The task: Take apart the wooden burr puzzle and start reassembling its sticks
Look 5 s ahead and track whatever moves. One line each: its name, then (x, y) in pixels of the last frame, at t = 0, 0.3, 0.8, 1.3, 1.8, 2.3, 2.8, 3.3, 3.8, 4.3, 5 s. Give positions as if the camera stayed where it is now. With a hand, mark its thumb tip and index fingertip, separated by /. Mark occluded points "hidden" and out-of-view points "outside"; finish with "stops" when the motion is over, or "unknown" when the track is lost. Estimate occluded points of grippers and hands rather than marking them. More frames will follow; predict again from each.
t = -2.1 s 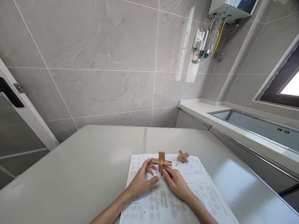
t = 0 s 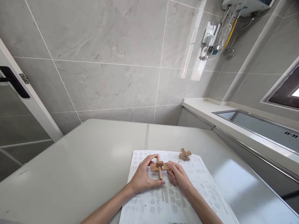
flat notched wooden stick: (161, 167) (162, 167) (162, 167) (163, 163) (165, 161) (165, 159) (164, 160) (163, 162) (161, 164) (161, 167) (163, 166)
flat slotted wooden stick: (160, 164) (159, 164) (158, 163) (157, 168) (157, 166) (146, 154) (142, 153) (141, 153) (140, 153) (137, 157) (137, 157)
flat slotted wooden stick: (160, 172) (160, 171) (160, 170) (159, 159) (162, 158) (162, 159) (161, 159) (160, 161) (158, 164) (157, 167) (155, 165)
left hand: (164, 184)/(161, 156) (165, 185)/(160, 156) (165, 185)/(163, 163) (163, 175)/(161, 172) (161, 169)/(161, 170) (147, 153)/(148, 154) (142, 151)/(143, 154) (141, 152)/(142, 155) (144, 152)/(144, 152) (163, 186)/(158, 154) (161, 182)/(156, 154)
right hand: (167, 162)/(170, 172) (167, 161)/(172, 172) (168, 162)/(172, 173) (168, 160)/(172, 171) (171, 157)/(175, 170) (171, 157)/(176, 171) (171, 158)/(174, 170) (169, 159)/(174, 171) (167, 162)/(173, 173) (166, 164)/(172, 175) (169, 163)/(177, 174)

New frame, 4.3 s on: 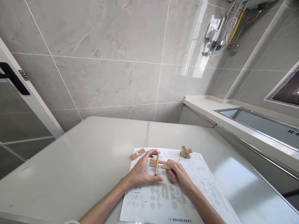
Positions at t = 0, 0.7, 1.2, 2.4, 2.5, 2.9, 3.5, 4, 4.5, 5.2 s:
flat notched wooden stick: (161, 164) (163, 163) (164, 163) (165, 158) (165, 158) (162, 169) (158, 168) (151, 159) (148, 159) (144, 160)
flat slotted wooden stick: (157, 164) (156, 163) (155, 161) (150, 165) (150, 165) (149, 167) (150, 171) (145, 157) (141, 156) (140, 156)
left hand: (163, 182)/(158, 151) (161, 179)/(156, 152) (161, 178)/(155, 150) (155, 183)/(156, 156) (155, 184)/(157, 156) (149, 179)/(158, 158) (154, 175)/(162, 164) (147, 162)/(155, 156) (145, 163)/(154, 154) (150, 175)/(152, 181)
right hand: (167, 161)/(172, 172) (169, 160)/(177, 171) (170, 160)/(177, 171) (170, 157)/(174, 169) (169, 158)/(173, 169) (167, 160)/(166, 167) (163, 168)/(160, 167) (163, 168)/(161, 168) (163, 168)/(162, 169) (163, 165)/(163, 169)

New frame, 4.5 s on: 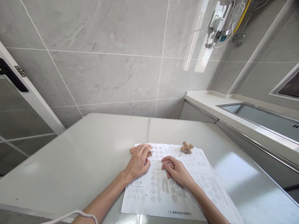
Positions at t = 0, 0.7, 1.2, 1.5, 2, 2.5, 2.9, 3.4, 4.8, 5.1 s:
chunky notched wooden stick: (187, 148) (187, 148) (187, 148) (187, 147) (186, 147) (171, 148) (161, 156) (161, 162) stops
left hand: (145, 159)/(155, 149) (150, 170)/(153, 176) (151, 170)/(153, 176) (150, 170)/(153, 176) (151, 170)/(153, 176) (153, 169)/(156, 173) (161, 166)/(158, 150) (164, 172)/(165, 160) (166, 179)/(160, 159) (167, 176)/(160, 159)
right hand: (163, 163)/(162, 164) (164, 160)/(163, 164) (173, 153)/(175, 150) (179, 151)/(184, 146) (179, 153)/(183, 145) (173, 152)/(172, 150) (168, 162)/(168, 165) (168, 168)/(170, 172) (160, 168)/(160, 169) (160, 166)/(158, 163)

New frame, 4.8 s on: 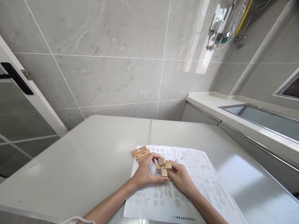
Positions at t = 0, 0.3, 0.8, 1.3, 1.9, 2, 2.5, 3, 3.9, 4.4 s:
chunky notched wooden stick: (163, 167) (162, 167) (161, 163) (160, 160) (162, 163) (162, 164) (162, 166) (161, 163) (161, 168) (154, 172)
chunky notched wooden stick: (168, 166) (167, 164) (169, 166) (171, 164) (171, 168) (171, 168) (171, 168) (171, 168) (166, 168) (158, 173)
chunky notched wooden stick: (162, 162) (160, 161) (160, 157) (162, 157) (163, 159) (163, 159) (163, 159) (169, 153) (169, 164) (161, 172)
left hand: (169, 182)/(163, 161) (170, 179)/(162, 162) (167, 171)/(161, 158) (165, 168)/(160, 155) (167, 172)/(163, 158) (168, 173)/(163, 159) (169, 176)/(164, 159) (166, 175)/(159, 158) (167, 181)/(166, 162) (163, 182)/(165, 166)
right hand: (163, 170)/(162, 171) (162, 169)/(160, 165) (162, 167)/(159, 162) (165, 164)/(164, 161) (165, 166)/(162, 160) (165, 166)/(161, 162) (167, 164)/(162, 167) (172, 156)/(170, 162) (170, 163)/(172, 169) (163, 167)/(162, 174)

